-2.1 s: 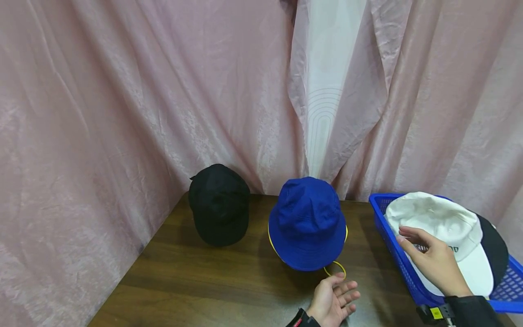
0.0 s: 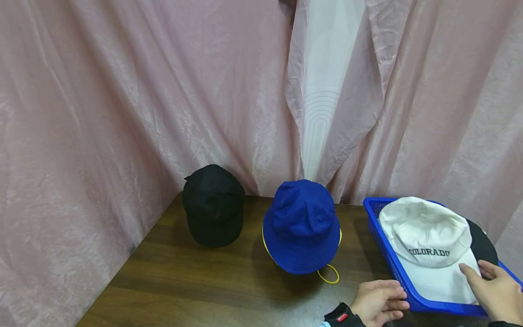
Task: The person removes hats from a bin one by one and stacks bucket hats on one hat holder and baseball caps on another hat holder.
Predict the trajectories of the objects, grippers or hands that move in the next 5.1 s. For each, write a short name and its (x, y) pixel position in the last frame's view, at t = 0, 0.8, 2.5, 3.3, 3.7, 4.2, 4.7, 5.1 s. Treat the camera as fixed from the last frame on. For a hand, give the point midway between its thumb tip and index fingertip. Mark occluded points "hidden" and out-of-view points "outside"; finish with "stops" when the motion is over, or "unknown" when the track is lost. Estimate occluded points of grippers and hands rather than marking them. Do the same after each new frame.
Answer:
white COLORADO baseball cap: (428, 245) (423, 240) (435, 228) (407, 218) (392, 214) (368, 209) (336, 204) hidden
left hand: (398, 287) (406, 293) (379, 243) (352, 236) (339, 232) (320, 229) (294, 227) unknown
right hand: (471, 267) (462, 260) (446, 262) (418, 250) (403, 243) (381, 236) (355, 232) unknown

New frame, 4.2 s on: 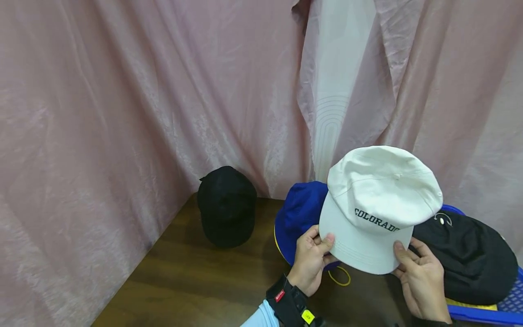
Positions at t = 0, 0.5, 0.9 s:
white COLORADO baseball cap: (379, 207) (348, 203) hidden
left hand: (331, 228) (306, 226) unknown
right hand: (393, 236) (366, 232) unknown

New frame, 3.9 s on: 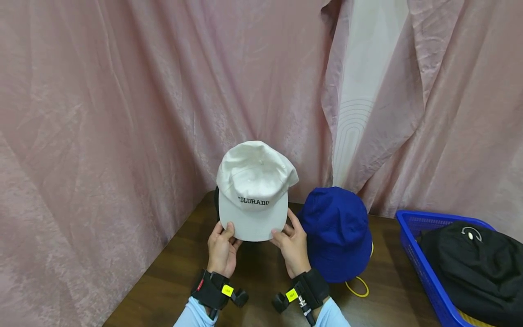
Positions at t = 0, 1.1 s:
white COLORADO baseball cap: (254, 189) (242, 191)
right hand: (277, 218) (265, 216)

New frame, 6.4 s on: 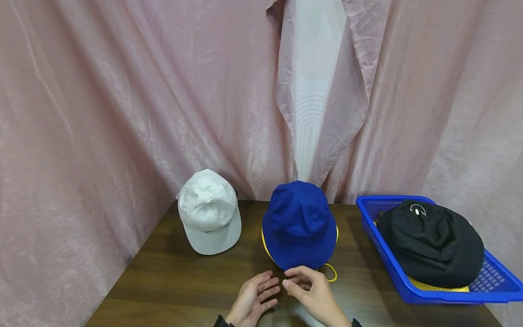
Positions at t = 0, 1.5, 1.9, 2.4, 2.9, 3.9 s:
left hand: (267, 271) (303, 277) (312, 276) (324, 275) (337, 275) (364, 274)
right hand: (281, 277) (351, 260) (372, 258) (390, 257) (411, 256) (434, 253)

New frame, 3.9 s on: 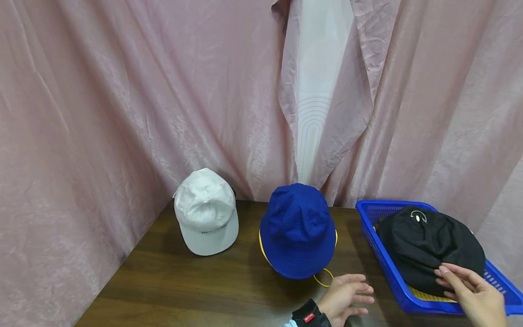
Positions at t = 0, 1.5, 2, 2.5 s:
left hand: (363, 281) (401, 294) (402, 292) unknown
right hand: (435, 262) (483, 261) (478, 262) unknown

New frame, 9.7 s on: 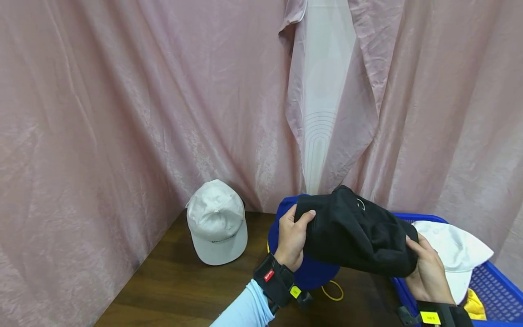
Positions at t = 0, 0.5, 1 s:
black bucket hat with smiley face: hidden (350, 229) (339, 223)

